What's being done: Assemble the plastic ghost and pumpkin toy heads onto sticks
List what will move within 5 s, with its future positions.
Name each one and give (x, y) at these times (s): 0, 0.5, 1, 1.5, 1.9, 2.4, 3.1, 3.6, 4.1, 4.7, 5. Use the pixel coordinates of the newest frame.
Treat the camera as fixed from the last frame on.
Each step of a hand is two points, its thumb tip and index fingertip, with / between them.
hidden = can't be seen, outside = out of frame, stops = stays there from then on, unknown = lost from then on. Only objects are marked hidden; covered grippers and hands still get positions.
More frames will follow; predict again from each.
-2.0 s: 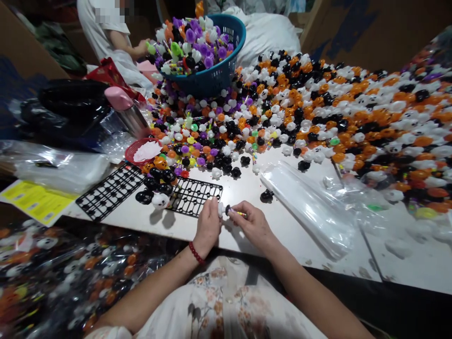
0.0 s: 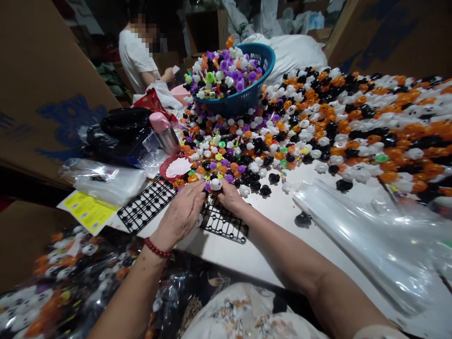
white ghost head: (215, 185) (213, 185) (213, 186) (207, 184) (207, 186) (199, 176) stops
black toy head: hidden hidden hidden hidden hidden hidden (274, 207) (278, 193) (283, 195) (289, 198) (296, 203)
stick with yellow collar: hidden hidden hidden hidden hidden hidden hidden hidden (297, 151) (310, 205) (315, 208)
left hand: (202, 196)/(209, 184) (211, 196)/(216, 182) (210, 191)/(215, 179) (221, 260)/(233, 247) (200, 229)/(195, 215) (235, 241)/(235, 224) (276, 216)/(267, 202) (288, 187)/(282, 187) unknown
right hand: (213, 191)/(213, 187) (214, 194)/(209, 189) (212, 196)/(207, 193) (212, 196)/(209, 193) (212, 196)/(208, 194) (249, 202)/(245, 194) (274, 214)/(279, 194) (304, 195)/(299, 185) (294, 153)/(296, 150) (324, 213)/(310, 206) (315, 210)/(308, 207)

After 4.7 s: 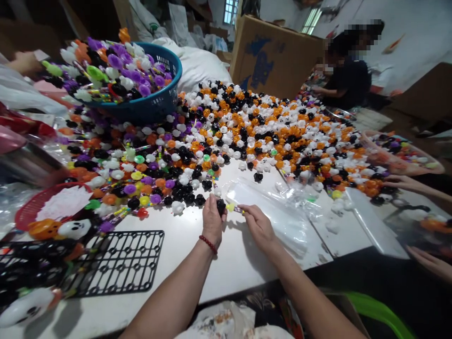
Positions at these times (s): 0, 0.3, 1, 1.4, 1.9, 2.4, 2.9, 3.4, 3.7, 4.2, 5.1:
black toy head: (220, 206) (225, 209) (231, 205) (242, 182) stops
stick with yellow collar: (235, 209) (237, 211) (243, 207) (250, 192) stops
black toy head: hidden hidden hidden (205, 199) (212, 198) (220, 199) (222, 204) (225, 195) hidden hidden hidden
stick with white collar: hidden hidden hidden (216, 184) (229, 206) (230, 205) (229, 208) (232, 201) hidden hidden hidden
black toy head: hidden hidden hidden hidden hidden hidden hidden hidden hidden (208, 197) (221, 228)
stick with white collar: hidden hidden hidden hidden hidden hidden hidden hidden hidden (220, 204) (235, 230)
left hand: (212, 194)/(219, 201) (222, 195)/(225, 205) (222, 201)/(225, 205) (209, 199)/(206, 192) (211, 195)/(209, 188) (218, 194)/(220, 194) (220, 198)/(222, 205) (213, 197)/(216, 193) (207, 199)/(205, 189) (213, 200)/(211, 193) (217, 211)/(224, 222)
right hand: (247, 213)/(238, 208) (240, 212)/(236, 210) (243, 207)/(240, 206) (218, 194)/(212, 190) (232, 211)/(227, 207) (232, 209)/(228, 206) (230, 210)/(228, 215) (233, 195)/(231, 193) (211, 178)/(208, 180) (223, 200)/(221, 206) (239, 233)/(232, 225)

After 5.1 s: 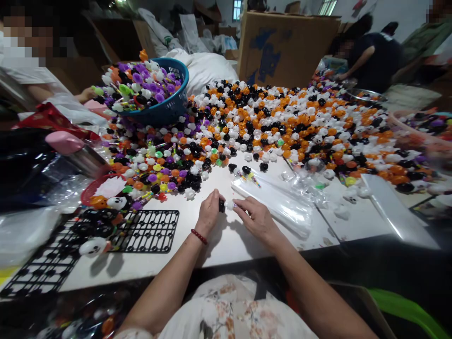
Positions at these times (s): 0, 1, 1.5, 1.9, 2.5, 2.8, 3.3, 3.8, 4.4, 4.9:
black toy head: (221, 204) (227, 193) (226, 193) stops
white ghost head: hidden hidden hidden (195, 200) (207, 211) (212, 213) (237, 186) hidden hidden hidden
stick with white collar: hidden hidden (205, 169) (212, 192) (220, 209) (220, 213) (246, 192) hidden hidden hidden
black toy head: hidden hidden hidden hidden hidden hidden (197, 188) (194, 200) (188, 207) (201, 211)
stick with white collar: hidden hidden hidden hidden hidden hidden hidden (210, 175) (200, 199) (210, 210)
left hand: (218, 191)/(225, 202) (194, 201)/(196, 191) (185, 198)/(193, 189) (203, 203)/(200, 199) (208, 205)/(213, 208) (214, 210)/(213, 218) (206, 193)/(204, 190) (204, 193)/(202, 200) (181, 196)/(194, 204) (199, 198)/(205, 210)
right hand: (236, 208)/(231, 203) (233, 198)/(230, 193) (207, 176)/(203, 176) (214, 193)/(212, 195) (223, 211)/(219, 212) (221, 216)/(222, 223) (246, 192)/(243, 189) (211, 179)/(208, 180) (206, 198)/(202, 199) (215, 208)/(210, 209)

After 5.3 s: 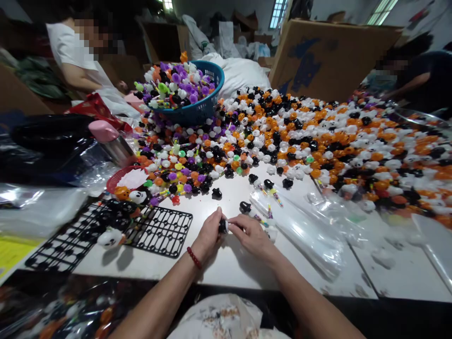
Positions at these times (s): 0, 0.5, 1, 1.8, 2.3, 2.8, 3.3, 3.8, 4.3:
black toy head: (222, 226) (243, 198) stops
stick with white collar: (230, 227) (243, 209) stops
black toy head: hidden hidden hidden (218, 209) (223, 219) (220, 219) (223, 225) (225, 227) (225, 228)
stick with black collar: hidden hidden hidden (230, 215) (233, 220) (230, 219) (234, 227) (233, 227) (234, 231)
left hand: (219, 206)/(226, 220) (224, 201)/(220, 196) (223, 191)/(224, 184) (212, 195)/(224, 202) (218, 204)/(225, 211) (216, 203)/(221, 211) (218, 208)/(225, 219) (222, 210)/(226, 222) (221, 210)/(226, 224)
right hand: (231, 224)/(226, 226) (234, 181)/(231, 180) (227, 178)/(226, 176) (235, 218)/(236, 219) (235, 222)/(232, 219) (232, 225)/(231, 225) (233, 232)/(232, 225) (235, 231)/(232, 229) (233, 235)/(232, 235)

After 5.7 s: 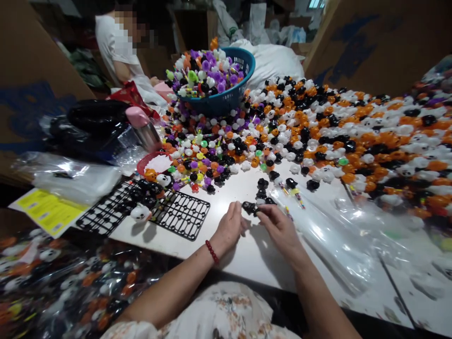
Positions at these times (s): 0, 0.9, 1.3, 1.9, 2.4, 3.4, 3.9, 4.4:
black toy head: (248, 207) (265, 242) stops
black toy head: hidden (225, 174) (227, 184) (235, 216) (238, 222) hidden hidden hidden
stick with black collar: hidden (242, 192) (252, 196) (249, 214) (247, 222) hidden hidden hidden
stick with purple collar: hidden hidden hidden hidden hidden hidden (222, 207) (248, 210)
left hand: (237, 202)/(240, 208) (229, 188)/(229, 180) (237, 187)/(232, 183) (236, 205)/(241, 215) (236, 205)/(237, 217) (220, 188)/(221, 184) (206, 189)/(205, 186) (236, 196)/(233, 180)
right hand: (260, 213)/(257, 210) (243, 196)/(241, 181) (256, 200)/(252, 188) (254, 216)/(247, 211) (250, 222)/(247, 221) (260, 234)/(250, 222) (228, 215)/(221, 202) (248, 217)/(244, 209)

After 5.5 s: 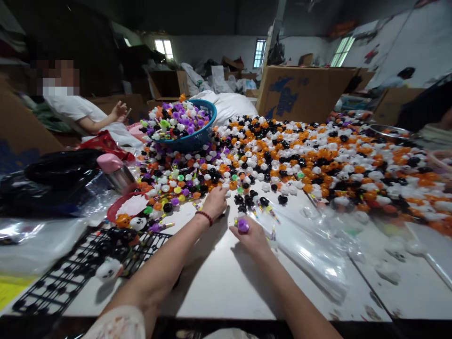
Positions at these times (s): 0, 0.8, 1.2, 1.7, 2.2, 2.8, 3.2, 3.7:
stick with purple collar: (243, 226) (275, 244) (267, 248) (265, 252) (275, 233) (245, 239) (240, 236) (250, 227)
stick with red collar: hidden (251, 233) (247, 235) (247, 248) (257, 228) hidden hidden hidden
white ghost head: (227, 192) (229, 207) (236, 233) (240, 244) (248, 224) hidden hidden hidden
orange pumpkin head: hidden hidden hidden hidden hidden hidden (224, 212) (248, 215)
left hand: (224, 199)/(229, 193) (231, 200)/(232, 200) (238, 225)/(236, 233) (239, 232)/(237, 245) (215, 212)/(217, 205) (216, 206)/(216, 203) (226, 215)/(226, 210) (249, 207)/(246, 219)
right hand: (233, 227)/(236, 230) (256, 238)/(258, 238) (251, 242)/(255, 241) (249, 249)/(249, 251) (267, 231)/(267, 218) (244, 236)/(237, 218) (244, 235)/(235, 217) (252, 229)/(248, 207)

